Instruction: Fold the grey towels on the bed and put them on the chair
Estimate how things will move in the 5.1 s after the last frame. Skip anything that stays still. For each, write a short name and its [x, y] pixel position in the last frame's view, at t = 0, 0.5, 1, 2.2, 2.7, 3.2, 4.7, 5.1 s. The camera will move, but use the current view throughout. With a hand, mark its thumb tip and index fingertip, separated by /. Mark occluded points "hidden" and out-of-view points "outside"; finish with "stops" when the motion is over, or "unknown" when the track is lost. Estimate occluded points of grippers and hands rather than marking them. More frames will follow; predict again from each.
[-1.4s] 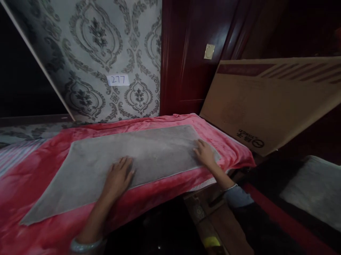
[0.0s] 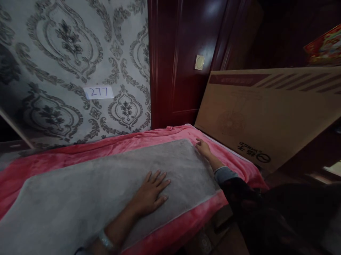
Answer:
grey towel: [117, 190] [125, 190] [121, 192] [118, 190] [119, 196] [122, 194] [136, 192] [139, 196]
left hand: [166, 198]/[171, 181] [167, 201]/[173, 182] [163, 192]/[167, 174] [173, 213]/[175, 192] [169, 208]/[174, 209] [171, 209]/[176, 208] outside/[95, 234] outside/[88, 252]
right hand: [195, 145]/[194, 138] [187, 139]/[185, 136] [165, 152]/[162, 144] [217, 189]/[208, 177] [221, 183]/[210, 179] [223, 183]/[215, 177] [193, 195]/[187, 183] [183, 200]/[179, 190]

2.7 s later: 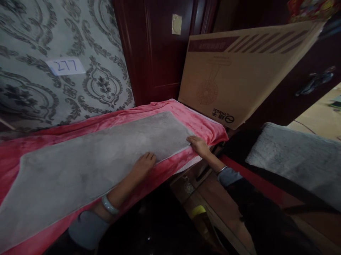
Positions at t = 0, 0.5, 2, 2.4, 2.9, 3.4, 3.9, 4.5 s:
grey towel: [109, 159] [111, 158] [123, 156] [126, 157] [127, 157] [127, 156] [129, 159] [134, 155]
left hand: [151, 162]/[155, 163] [153, 162]/[157, 161] [99, 198]/[95, 185] [89, 206]/[92, 194] [65, 220]/[76, 205] [63, 219]/[74, 213] [44, 220]/[38, 206] outside/[2, 234]
right hand: [192, 142]/[185, 140] [194, 142]/[188, 139] [170, 152]/[166, 145] [161, 156]/[160, 151] [119, 189]/[113, 188] [120, 187]/[116, 190] [109, 195]/[103, 184] [111, 202]/[103, 191]

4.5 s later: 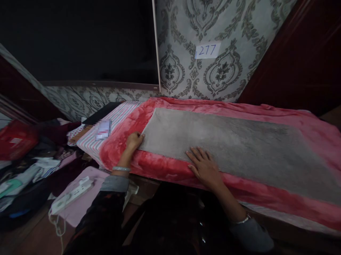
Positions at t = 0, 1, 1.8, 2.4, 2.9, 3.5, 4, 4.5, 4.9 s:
grey towel: [224, 144] [227, 144] [219, 142] [220, 143] [217, 141] [216, 142] [210, 140] [199, 139] [200, 138]
left hand: [142, 135]/[141, 136] [154, 135]/[152, 127] [161, 141]/[160, 132] [171, 132]/[174, 125] [164, 114]/[162, 111] [171, 114]/[170, 109] [188, 119]/[187, 114] stops
right hand: [189, 164]/[186, 152] [188, 163]/[186, 152] [180, 156]/[176, 143] [168, 154]/[163, 144] [169, 154]/[164, 143] [168, 152]/[164, 142] [189, 138]/[186, 129] [251, 126]/[251, 121] [283, 128]/[285, 124]

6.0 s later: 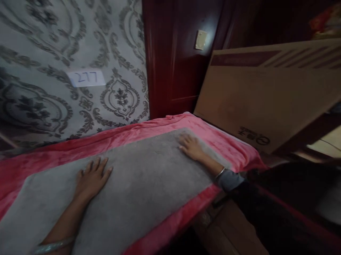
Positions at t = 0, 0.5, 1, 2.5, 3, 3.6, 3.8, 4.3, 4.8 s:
grey towel: [128, 184] [128, 182] [137, 186] [139, 184] [130, 189] [127, 191] [129, 193] [130, 191] [138, 187]
left hand: [109, 168]/[105, 160] [105, 173]/[102, 163] outside/[24, 236] [121, 254]/[122, 244] [132, 237]/[129, 236] [132, 237]/[131, 228] [131, 238]/[130, 231] [127, 240]/[127, 214] [118, 186]/[117, 171]
right hand: [181, 146]/[180, 139] [209, 154]/[209, 147] [215, 157]/[213, 150] [217, 159]/[215, 152] [217, 157]/[214, 151] [218, 178]/[210, 180] [212, 182]/[203, 183] [187, 175]/[182, 164] [162, 160]/[159, 149]

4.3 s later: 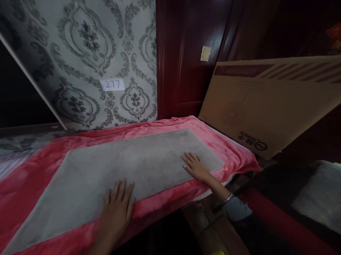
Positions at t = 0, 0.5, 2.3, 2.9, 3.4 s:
grey towel: [136, 170] [142, 168] [144, 171] [145, 174] [146, 168]
left hand: [131, 200]/[133, 185] [128, 165]/[127, 155] [119, 147]/[118, 140] [112, 152]/[111, 147] [71, 168]/[66, 166]
right hand: [183, 166]/[179, 157] [162, 151]/[161, 143] [168, 135]/[167, 132] [163, 140]/[162, 136] [195, 140]/[197, 137]

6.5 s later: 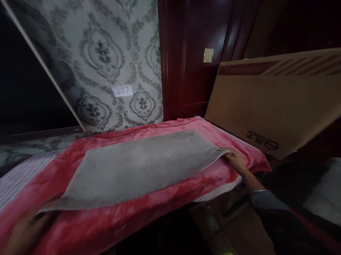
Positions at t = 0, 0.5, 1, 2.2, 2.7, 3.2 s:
grey towel: [147, 164] [138, 134] [149, 164] [163, 168] [165, 165] [160, 170]
right hand: [222, 153]/[219, 151] [234, 104]/[233, 104] [211, 118]/[212, 120] unknown

